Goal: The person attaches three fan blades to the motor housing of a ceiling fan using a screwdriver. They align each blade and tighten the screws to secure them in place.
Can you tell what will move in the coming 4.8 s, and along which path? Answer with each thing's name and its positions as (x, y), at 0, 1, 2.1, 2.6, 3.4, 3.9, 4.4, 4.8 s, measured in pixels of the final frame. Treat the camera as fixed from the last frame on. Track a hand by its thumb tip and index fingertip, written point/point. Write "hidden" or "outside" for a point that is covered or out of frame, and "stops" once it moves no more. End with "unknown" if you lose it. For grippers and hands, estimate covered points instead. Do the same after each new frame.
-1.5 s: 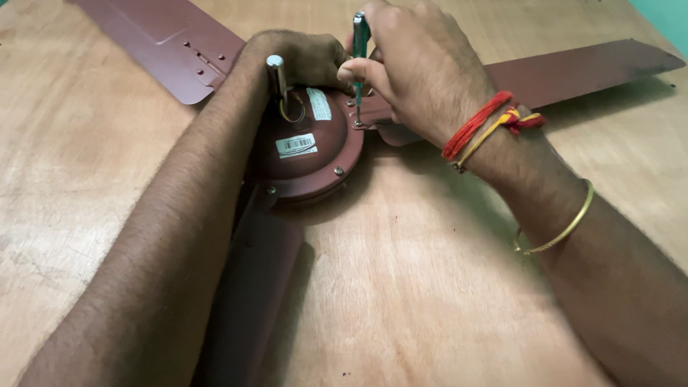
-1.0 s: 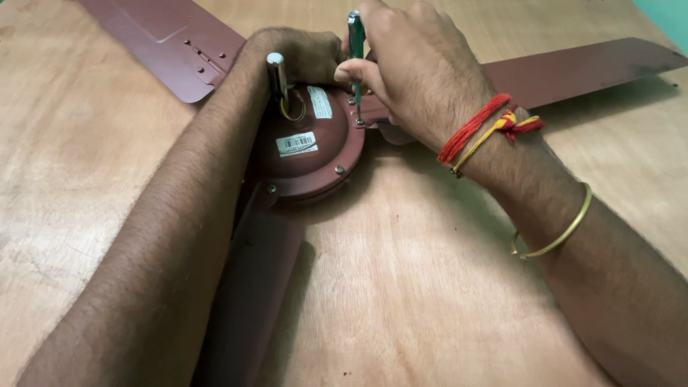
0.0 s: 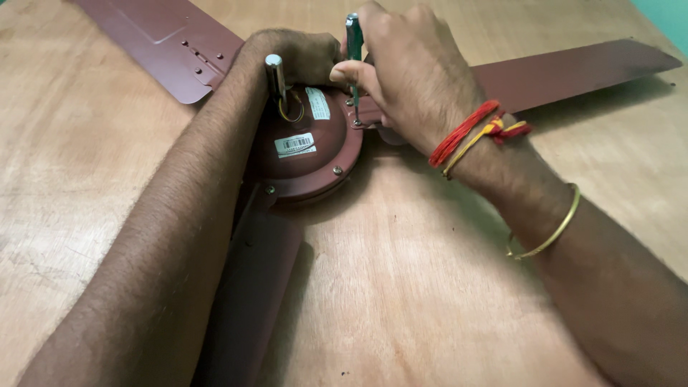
green-handled screwdriver: (355, 56) outside (404, 154) (451, 154) (483, 66) (385, 54) (380, 64) (375, 80)
maroon three-blade ceiling fan: (295, 133) (295, 95) (299, 59) (308, 117) (336, 227) stops
left hand: (350, 88)/(335, 85) (246, 70)/(213, 6) (333, 180)/(312, 160) (364, 226)/(339, 192) (268, 45)/(278, 37) (366, 97)/(380, 83) (368, 111)/(373, 99) (366, 120)/(369, 104)
right hand: (333, 67)/(364, 47) outside (387, 157)/(406, 182) (434, 155)/(449, 175) (461, 62)/(452, 89) (371, 35)/(381, 41) (368, 46)/(376, 49) (366, 67)/(368, 59)

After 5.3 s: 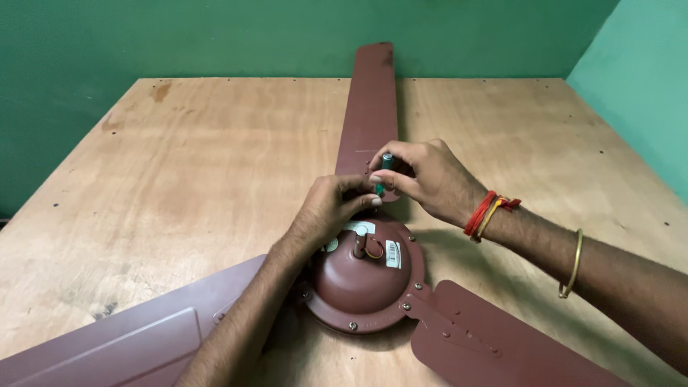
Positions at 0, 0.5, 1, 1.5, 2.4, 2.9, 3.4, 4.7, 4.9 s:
green-handled screwdriver: (383, 180) (382, 182) (381, 181) (381, 182) (377, 187) (369, 191) (372, 180) (400, 174) (397, 175)
left hand: (376, 202)/(375, 190) (376, 204)/(374, 192) (375, 200)/(378, 187) (377, 201)/(378, 189) (382, 198)/(373, 187) (382, 200)/(368, 188) (376, 197)/(377, 193) (394, 192)/(389, 178) (393, 193)/(384, 178)
right hand: (376, 174)/(377, 170) (372, 176)/(380, 171) (372, 179)/(380, 170) (376, 184)/(373, 162) (375, 174)/(367, 160) (377, 187)/(353, 173) (367, 183)/(359, 159) (399, 182)/(397, 168) (402, 188)/(401, 177)

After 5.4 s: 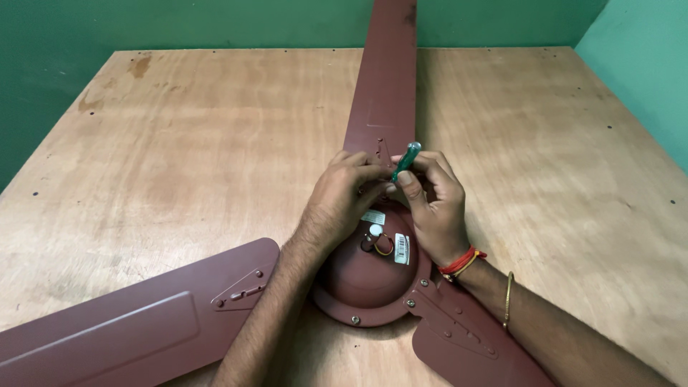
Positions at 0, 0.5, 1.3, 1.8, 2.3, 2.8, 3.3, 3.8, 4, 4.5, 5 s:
green-handled screwdriver: (404, 166) (403, 167) (439, 161) (434, 162) (420, 167) (413, 167) (396, 169) (410, 171) (412, 178) stops
left hand: (390, 189)/(390, 171) (384, 194)/(386, 179) (383, 196)/(387, 183) (388, 183)/(381, 184) (372, 158)/(365, 166) (378, 158)/(379, 171) (384, 191)/(383, 160) (387, 192)/(387, 158) (385, 194)/(384, 159) stops
right hand: (400, 174)/(396, 163) (392, 181)/(388, 171) (421, 168)/(414, 156) (419, 170)/(411, 162) (409, 175)/(408, 157) (400, 177)/(401, 152) (390, 187)/(390, 166) (394, 184)/(393, 165) (391, 186)/(391, 168) (391, 186)/(392, 166) (393, 184)/(394, 171)

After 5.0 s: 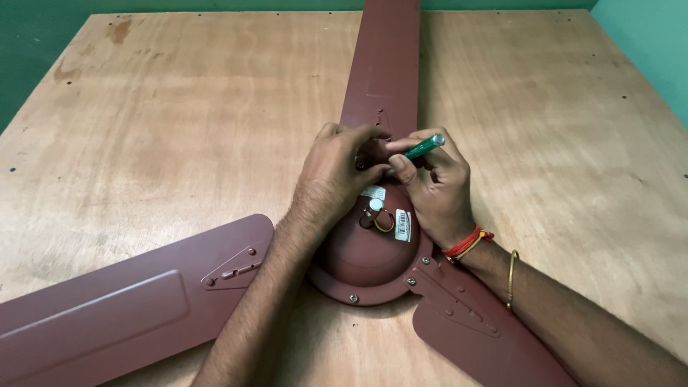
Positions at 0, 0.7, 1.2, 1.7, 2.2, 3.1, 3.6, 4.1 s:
green-handled screwdriver: (416, 152) (445, 136) (438, 132) (431, 135) (431, 135) (432, 134) (429, 134) (436, 131)
small metal screw: (382, 169) (382, 169) (382, 169) (382, 169) (382, 169) (382, 169) (360, 157) (339, 144)
left hand: (383, 170)/(383, 134) (386, 171)/(389, 146) (390, 160)/(389, 124) (385, 160)/(371, 142) (389, 169)/(380, 148) (387, 160)/(373, 147) (385, 166)/(381, 143) (357, 136)/(354, 137)
right hand: (392, 156)/(393, 142) (424, 142)/(423, 121) (417, 143)/(415, 130) (410, 145)/(410, 133) (409, 146)/(410, 135) (411, 144)/(411, 134) (409, 145)/(410, 135) (415, 142)/(414, 130)

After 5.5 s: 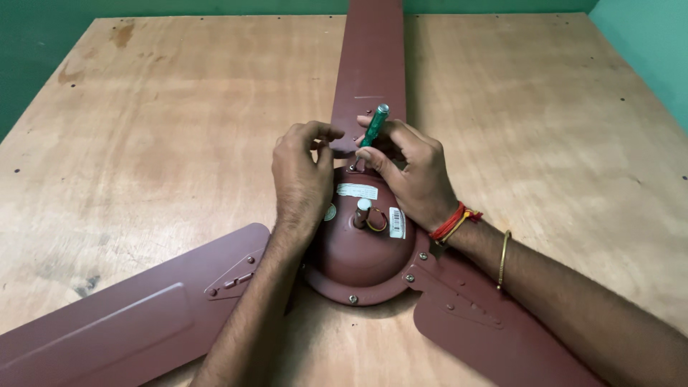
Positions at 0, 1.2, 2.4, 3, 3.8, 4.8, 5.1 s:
green-handled screwdriver: (371, 132) (365, 133) (364, 132) (352, 140) (375, 133) (375, 126) (377, 128)
left hand: (325, 147)/(334, 136) (376, 139)/(375, 113) (368, 140)/(362, 118) (364, 141)/(344, 131) (376, 147)/(366, 128) (366, 135)/(366, 117) (366, 136)/(370, 117)
right hand: (361, 152)/(363, 121) (359, 151)/(358, 136) (356, 154)/(352, 138) (362, 157)/(349, 149) (367, 152)/(365, 146) (372, 142)/(360, 143) (368, 145)/(362, 140)

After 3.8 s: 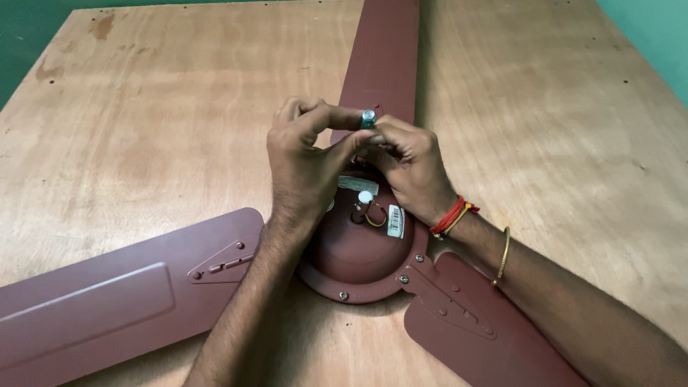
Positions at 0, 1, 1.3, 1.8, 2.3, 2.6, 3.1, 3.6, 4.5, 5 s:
green-handled screwdriver: (367, 125) (366, 117) (368, 119) (391, 127) (390, 134) (391, 131) (365, 110) (344, 111) (334, 116) (345, 112)
left hand: (368, 138)/(357, 119) (357, 127)/(356, 108) (357, 128)/(360, 108) (279, 97)/(318, 114) (288, 99)/(322, 130) (302, 97)/(317, 156) (295, 98)/(319, 158) (297, 97)/(319, 157) (294, 98)/(314, 162) (284, 100)/(305, 161)
right hand: (359, 144)/(357, 138) (363, 133)/(352, 136) (359, 138)/(353, 132) (376, 129)/(389, 114) (375, 135)/(387, 126) (379, 134)/(388, 121) (355, 118)/(358, 100) (327, 108)/(336, 116) (318, 120)/(326, 100) (329, 111)/(342, 111)

